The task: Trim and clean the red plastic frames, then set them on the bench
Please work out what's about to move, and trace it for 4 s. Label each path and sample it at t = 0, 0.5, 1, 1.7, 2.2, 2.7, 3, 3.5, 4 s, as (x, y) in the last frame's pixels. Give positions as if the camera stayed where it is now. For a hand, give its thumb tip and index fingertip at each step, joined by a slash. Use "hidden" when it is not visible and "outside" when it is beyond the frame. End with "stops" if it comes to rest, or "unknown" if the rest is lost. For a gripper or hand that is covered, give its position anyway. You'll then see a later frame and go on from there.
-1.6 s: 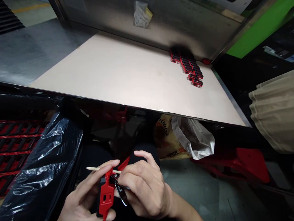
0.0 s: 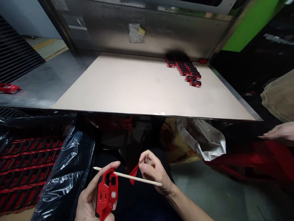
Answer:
red and black plastic frame: (107, 194) (108, 204) (108, 194) (120, 182) (122, 183) (122, 183) (122, 181) (122, 179) (119, 178)
pointed wooden stick: (127, 176) (136, 184) (162, 156) (134, 174) (133, 173) stops
left hand: (115, 217)/(116, 163) outside/(116, 169) outside/(117, 165) (129, 193)/(119, 162) (129, 192)/(121, 163) (128, 193)/(121, 164) (126, 197)/(122, 161) (124, 188)/(122, 160) (118, 185)/(122, 160)
right hand: (140, 165)/(141, 162) (129, 193)/(121, 185) (161, 155)/(154, 159) (125, 178)/(126, 184) (124, 177)/(127, 184) (123, 178)/(128, 184) (124, 175)/(130, 183) (124, 174)/(130, 182) (123, 177)/(130, 184)

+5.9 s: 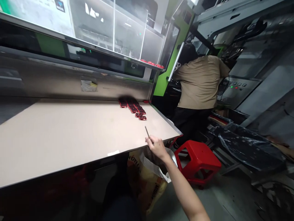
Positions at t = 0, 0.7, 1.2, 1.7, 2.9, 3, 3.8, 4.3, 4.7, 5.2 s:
red and black plastic frame: (143, 118) (141, 117) (77, 214) outside outside outside outside outside outside outside
pointed wooden stick: (149, 135) (139, 113) (70, 200) (76, 213) outside outside outside outside outside (100, 197)
right hand: (143, 139)/(144, 142) (134, 119)/(136, 117) outside outside outside outside outside outside outside (89, 199)/outside

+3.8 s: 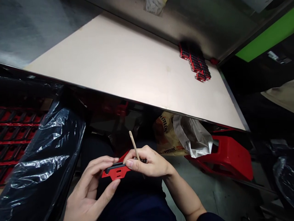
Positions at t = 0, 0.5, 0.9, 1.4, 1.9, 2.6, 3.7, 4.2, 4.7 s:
red and black plastic frame: (116, 171) (112, 174) (116, 175) (114, 177) (114, 177) (116, 178) (100, 189) (102, 189) (90, 191)
pointed wooden stick: (136, 152) (131, 150) (131, 146) (162, 144) (167, 187) (168, 186) (163, 168) (159, 168) (156, 161)
left hand: (117, 173)/(112, 166) (110, 168)/(116, 167) unknown
right hand: (124, 165)/(124, 170) (118, 164)/(122, 171) (120, 160)/(122, 168) (155, 140)/(137, 154) (148, 188)/(133, 189) (136, 184)/(129, 189) (146, 164)/(132, 167) (144, 167)/(135, 166) (143, 160)/(137, 160)

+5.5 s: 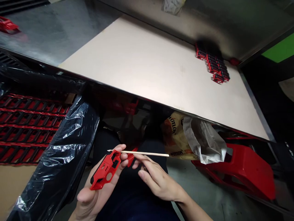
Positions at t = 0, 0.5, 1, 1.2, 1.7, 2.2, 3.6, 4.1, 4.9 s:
red and black plastic frame: (105, 170) (108, 171) (123, 182) (122, 183) (121, 183) (120, 183) (104, 181) (109, 191) (127, 185)
pointed wooden stick: (138, 153) (133, 151) (124, 152) (121, 152) (119, 152) (119, 152) (135, 153) (126, 154) (122, 152)
metal nail clipper: hidden (146, 183) (139, 194) (135, 197) (134, 195) (135, 192) (137, 183) (130, 191) (141, 186)
left hand: (77, 197)/(116, 150) (88, 207)/(115, 151) outside/(122, 155) outside/(121, 155) outside/(121, 155) outside/(120, 156) outside/(109, 153) outside/(109, 160) (142, 214)/(120, 158)
right hand: (139, 173)/(130, 158) (133, 212)/(134, 177) (136, 209)/(135, 185) (132, 211)/(131, 187) (130, 209)/(129, 186) (132, 201)/(129, 185) (142, 196)/(138, 179) (133, 198)/(131, 193) (143, 192)/(140, 179)

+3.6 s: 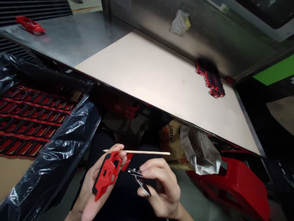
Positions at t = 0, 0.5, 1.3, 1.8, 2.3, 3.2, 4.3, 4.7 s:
red and black plastic frame: (107, 175) (111, 184) (128, 182) (128, 181) (128, 182) (129, 182) (128, 181) (127, 181)
pointed wooden stick: (136, 152) (129, 153) (125, 150) stops
metal nail clipper: (138, 179) (132, 185) (142, 183) (140, 184) (141, 183) (140, 185) (141, 183) (141, 181)
left hand: (85, 214)/(113, 150) (111, 213)/(113, 156) (139, 213)/(125, 154) (139, 214)/(126, 155) stops
right hand: (142, 192)/(140, 176) (134, 192)/(133, 187) (143, 189)/(141, 176) (142, 185)/(138, 177) (142, 184)/(138, 176) (141, 188)/(139, 178) (142, 186)/(139, 176) (141, 183)/(138, 175)

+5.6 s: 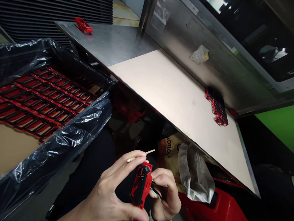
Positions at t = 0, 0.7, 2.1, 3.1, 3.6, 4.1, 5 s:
pointed wooden stick: (141, 155) (141, 155) (140, 155) (140, 154) (143, 155) (145, 155) (148, 157)
metal nail clipper: (156, 188) (156, 187) (156, 188) (158, 179) (158, 164) hidden hidden
left hand: outside/(145, 159) (149, 219)/(145, 159) outside/(146, 158) (149, 218)/(145, 158) (146, 220)/(144, 157) outside/(146, 158) outside/(146, 162)
right hand: (156, 191)/(153, 182) (157, 190)/(152, 180) (158, 192)/(153, 182) (167, 180)/(159, 174) (155, 167)/(153, 170) (138, 181)/(133, 179) (129, 188)/(134, 185)

